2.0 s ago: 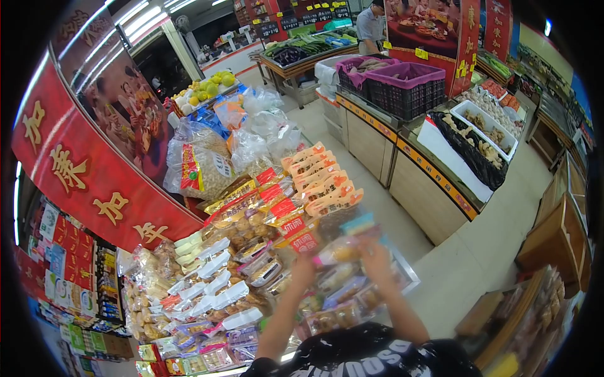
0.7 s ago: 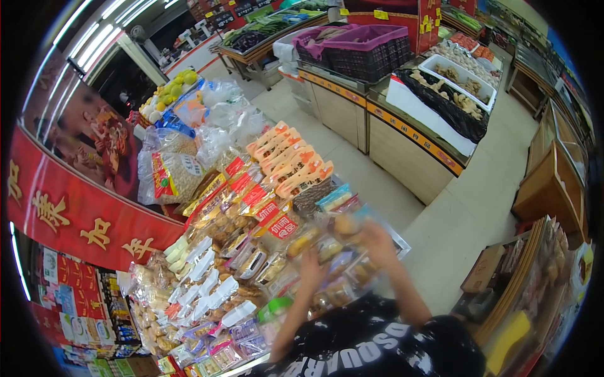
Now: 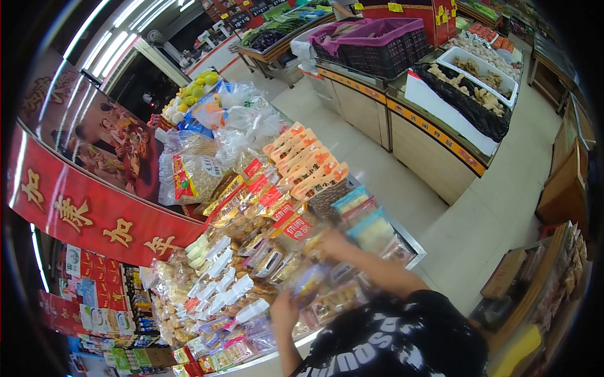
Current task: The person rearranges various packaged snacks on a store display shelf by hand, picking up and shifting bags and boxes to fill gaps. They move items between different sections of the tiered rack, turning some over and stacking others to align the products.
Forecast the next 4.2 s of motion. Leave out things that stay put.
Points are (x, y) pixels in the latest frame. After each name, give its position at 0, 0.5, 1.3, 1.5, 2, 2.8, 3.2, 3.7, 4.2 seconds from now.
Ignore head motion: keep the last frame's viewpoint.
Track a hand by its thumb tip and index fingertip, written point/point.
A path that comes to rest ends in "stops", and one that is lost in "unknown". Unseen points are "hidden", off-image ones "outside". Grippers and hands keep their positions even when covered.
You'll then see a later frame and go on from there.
purple-topped snack bag: (310, 281) (332, 250) (344, 276) (344, 276) (344, 276) (329, 260) (304, 248) (308, 255) (316, 252)
clear pack of golden bread: hidden hidden hidden hidden (300, 291) (322, 268) (332, 257) (322, 276) (344, 244)
left hand: (299, 297)/(295, 291) (319, 263)/(314, 256) (337, 268)/(330, 263) (330, 271)/(324, 261) (283, 300)/(282, 291) (325, 271)/(301, 256) (329, 278)/(309, 261) (309, 286)/(308, 279) (331, 270)/(324, 266)
right hand: (324, 254)/(321, 248) (351, 268)/(348, 263) (355, 242)/(353, 237) (334, 240)/(332, 236) (337, 258)/(334, 255) (352, 253)/(350, 245) (323, 241)/(319, 234) (325, 273)/(319, 258) (359, 249)/(357, 234)

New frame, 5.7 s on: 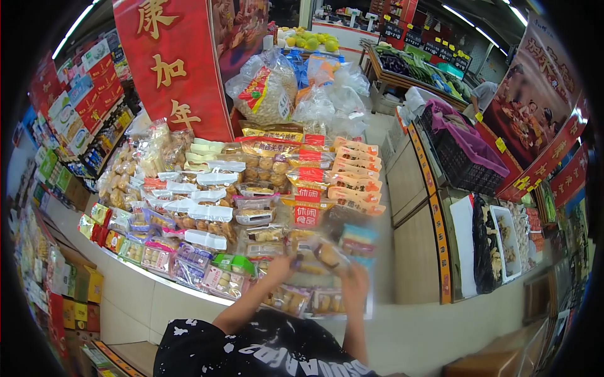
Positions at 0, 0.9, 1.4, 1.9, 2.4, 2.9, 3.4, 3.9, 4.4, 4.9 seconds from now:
purple-topped snack bag: hidden (316, 250) (303, 261) (303, 261) (307, 251) (309, 247) (309, 249) (309, 250) (309, 242) (306, 258)
clear pack of golden bread: (328, 255) (314, 247) (307, 243) (311, 243) (312, 253) (313, 261) (313, 261) (313, 261) (313, 261) (312, 243)
left hand: (297, 269)/(294, 259) (299, 252)/(294, 241) (287, 245)/(284, 239) (302, 251)/(301, 243) (290, 254)/(288, 246) (284, 247)/(281, 238) (302, 279)/(302, 258) (295, 266)/(295, 260) (296, 260)/(292, 256) (291, 246)/(286, 234)
right hand: (342, 273)/(353, 262) (316, 279)/(322, 262) (309, 268)/(308, 256) (319, 257)/(325, 242) (326, 270)/(333, 258) (310, 284)/(312, 278) (329, 254)/(329, 250) (307, 264)/(307, 261) (330, 253)/(334, 250) (318, 265)/(320, 263)

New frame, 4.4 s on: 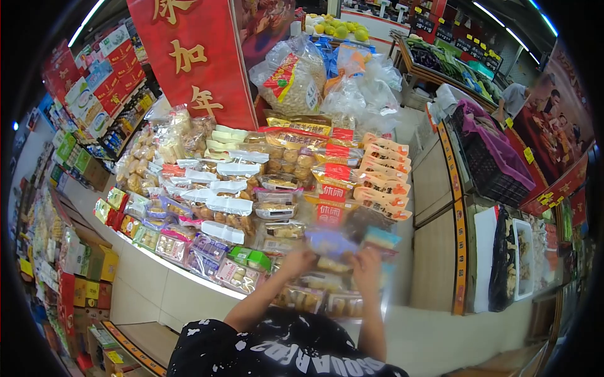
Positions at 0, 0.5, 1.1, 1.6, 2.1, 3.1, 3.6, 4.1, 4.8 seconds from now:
purple-topped snack bag: (330, 245) (325, 261) (328, 267) (325, 280) stops
clear pack of golden bread: (332, 266) (333, 247) (331, 248) (328, 248) (330, 245) (326, 246) hidden hidden hidden
left hand: (315, 261)/(311, 256) (310, 247)/(306, 233) (305, 259)/(303, 252) (311, 278)/(311, 269) (311, 268)/(308, 257) (312, 266)/(310, 262) (315, 248)/(314, 235) (310, 256)/(303, 239) (315, 281)/(302, 258)
right hand: (351, 259)/(355, 257) (337, 269)/(339, 267) (338, 280)/(338, 273) (341, 260)/(342, 255) (336, 259)/(336, 252) (343, 250)/(345, 248) (347, 274)/(351, 271) (332, 273)/(335, 263) (340, 263)/(344, 256)

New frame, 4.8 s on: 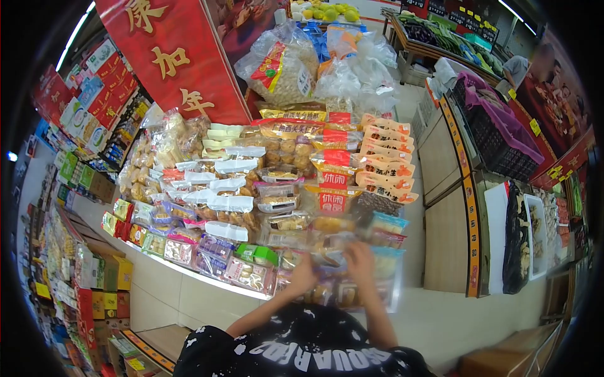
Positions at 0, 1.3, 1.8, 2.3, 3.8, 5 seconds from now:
clear bread pack with brown label: (330, 254) (326, 252) (334, 258) (333, 259) (341, 259) (334, 277)
left hand: (322, 273)/(307, 250) (324, 276)/(326, 267) (326, 271)/(321, 257) (334, 266)/(330, 245) (319, 248)/(317, 248) (312, 254)/(317, 260)
right hand: (345, 254)/(349, 247) (334, 250)/(337, 238) (353, 254)/(367, 237) (340, 262)/(341, 256) (367, 272)/(366, 269) (365, 281)/(362, 281)

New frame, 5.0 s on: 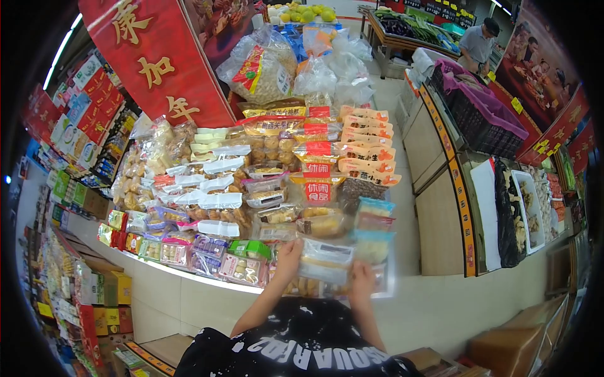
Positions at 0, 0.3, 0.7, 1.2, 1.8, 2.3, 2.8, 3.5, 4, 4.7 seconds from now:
purple-topped snack bag: (326, 257) (326, 257) (326, 257) (326, 257) (326, 257) (326, 257) (326, 257) (326, 257) (320, 258) (299, 242)
clear bread pack with brown label: (326, 261) (324, 267) (331, 274) (310, 275) (347, 286) (294, 275) (298, 277) (211, 232) (213, 241) (206, 242)
left hand: (301, 240)/(307, 246) (300, 269)/(305, 258) (297, 299)/(310, 279) (294, 265)/(305, 265) (278, 258)/(286, 256) (273, 267)/(277, 262) (280, 264)/(285, 260) (202, 238)/(206, 239) (213, 261)/(203, 257) (267, 241)/(266, 229)
right hand: (357, 263)/(354, 264) (352, 267)/(346, 260) (350, 266)/(349, 252) (346, 273)/(345, 255) (359, 287)/(369, 275) (307, 270)/(329, 254) (313, 268)/(333, 257) (330, 265)/(333, 259) (332, 260)/(332, 247) (308, 252)/(308, 251)

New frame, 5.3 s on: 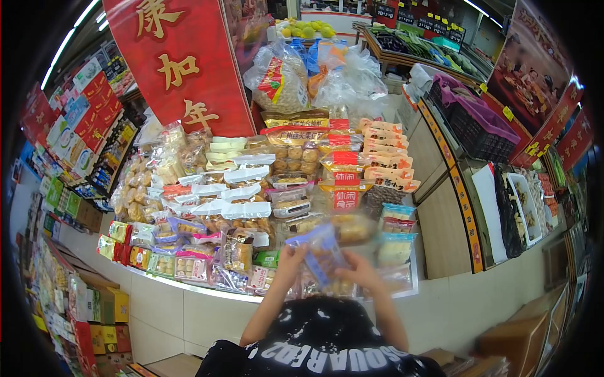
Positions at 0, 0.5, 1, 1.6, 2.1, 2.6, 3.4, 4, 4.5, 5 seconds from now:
purple-topped snack bag: (319, 254) (330, 264) (337, 262) (336, 271) (330, 275) (326, 270) (323, 281) (338, 252) (353, 265) (367, 252)
left hand: (305, 246)/(306, 240) (320, 258)/(321, 250) (326, 253)/(327, 248) (335, 265)/(338, 252) (332, 267)/(330, 264) (329, 253)/(329, 249) (323, 271)/(322, 265) (325, 248)/(324, 248) (344, 283)/(335, 273) (355, 276)/(346, 250)
right hand: (336, 270)/(338, 250) (343, 251)/(342, 248) (353, 248)/(350, 246) (345, 250)/(341, 248) (337, 252)/(335, 251) (342, 246)/(339, 248) (330, 254)/(330, 258) (343, 252)/(351, 234) (368, 250)/(364, 240) (375, 260)/(372, 247)

